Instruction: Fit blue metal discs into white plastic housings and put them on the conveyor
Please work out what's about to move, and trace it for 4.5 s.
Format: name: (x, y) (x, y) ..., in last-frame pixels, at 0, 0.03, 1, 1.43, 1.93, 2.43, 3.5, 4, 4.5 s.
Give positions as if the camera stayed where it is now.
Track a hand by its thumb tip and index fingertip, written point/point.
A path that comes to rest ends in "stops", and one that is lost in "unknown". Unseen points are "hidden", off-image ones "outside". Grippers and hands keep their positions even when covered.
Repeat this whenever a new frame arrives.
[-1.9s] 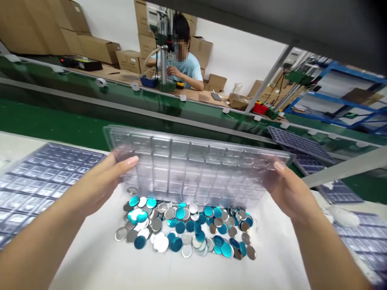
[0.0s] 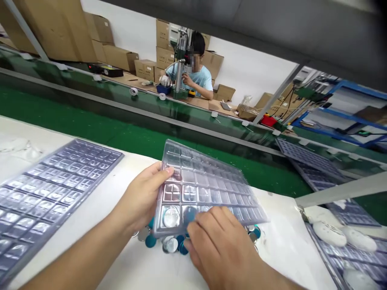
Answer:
clear plastic compartment tray: (207, 187) (207, 187) (209, 179) (210, 177) (210, 176) (205, 162) outside outside (4, 239)
left hand: (177, 169)/(179, 170) (178, 170)/(179, 172) (170, 161)/(179, 170) (178, 160)/(180, 171) (174, 159)/(179, 173) (186, 168)/(186, 160) unknown
right hand: (198, 238)/(193, 245) (197, 236)/(192, 244) (194, 215)/(202, 225) (192, 220)/(188, 227) (202, 215)/(202, 225) (198, 203)/(195, 210) (232, 200)/(221, 198) (104, 154)/(79, 141) (91, 174)/(98, 158)

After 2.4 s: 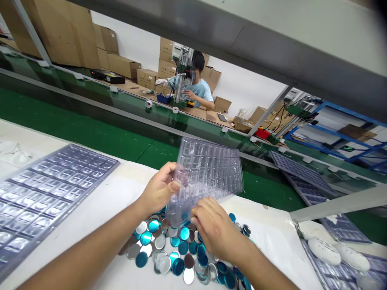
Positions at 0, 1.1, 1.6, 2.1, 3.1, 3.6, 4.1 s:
clear plastic compartment tray: (204, 176) outside outside outside outside (62, 204) (129, 164)
pile of blue and silver metal discs: (181, 248) (181, 248) (181, 248) (181, 248) (181, 248) (181, 248) (181, 230)
right hand: (196, 218)/(192, 225) (231, 217)/(219, 214) (102, 164)/(77, 150) (83, 183)/(92, 167) (62, 184)/(75, 163) (214, 227)/(211, 204) (214, 241)/(217, 212)

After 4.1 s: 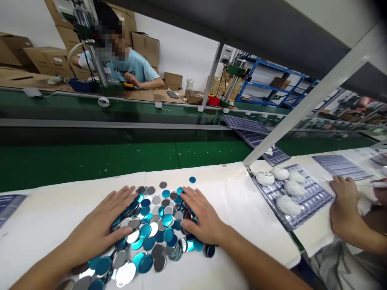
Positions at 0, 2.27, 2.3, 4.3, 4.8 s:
white plastic housing: (288, 205) (217, 235) (212, 232) (204, 241) (194, 192)
left hand: (135, 227)/(140, 197) (200, 221)/(203, 214) (200, 221)/(203, 214) (199, 251)/(194, 220) unknown
right hand: (180, 227)/(180, 197) (216, 261)/(239, 210) (207, 263)/(229, 210) (207, 265)/(190, 220) (317, 203)/(343, 205)

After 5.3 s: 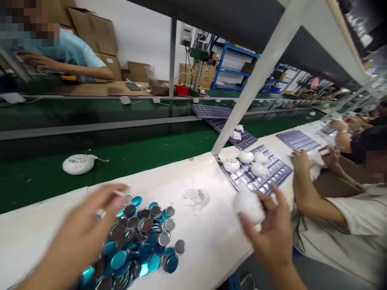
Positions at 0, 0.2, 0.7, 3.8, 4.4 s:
white plastic housing: (249, 207) (152, 245) (134, 240) (138, 235) (137, 240)
left hand: (130, 198)/(132, 191) (148, 226)/(161, 221) (116, 224)/(136, 216) (128, 236)/(137, 213) (119, 226)/(139, 218)
right hand: (239, 213)/(271, 186) (151, 270)/(175, 201) (174, 212)/(169, 214) (149, 243)/(155, 207) (173, 218)/(171, 216)

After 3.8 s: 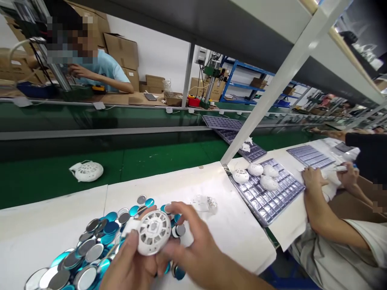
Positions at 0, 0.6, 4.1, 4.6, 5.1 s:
white plastic housing: (152, 232) (144, 237) hidden hidden (121, 162)
white plastic housing: hidden hidden (282, 196) (268, 193) (166, 251)
left hand: (148, 229)/(152, 212) (140, 220)/(154, 216) unknown
right hand: (164, 241)/(170, 207) (183, 222)/(181, 220) (227, 267)/(213, 205) (264, 193)/(286, 188) (175, 274)/(178, 221)

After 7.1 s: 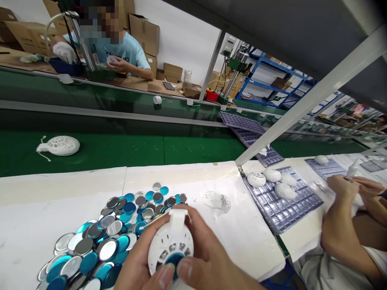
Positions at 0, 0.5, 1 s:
white plastic housing: (171, 250) (212, 244) (142, 160)
blue metal disc: (174, 263) (185, 263) (139, 166)
right hand: (175, 269)/(173, 216) (196, 273)/(180, 216) (251, 175)/(272, 165)

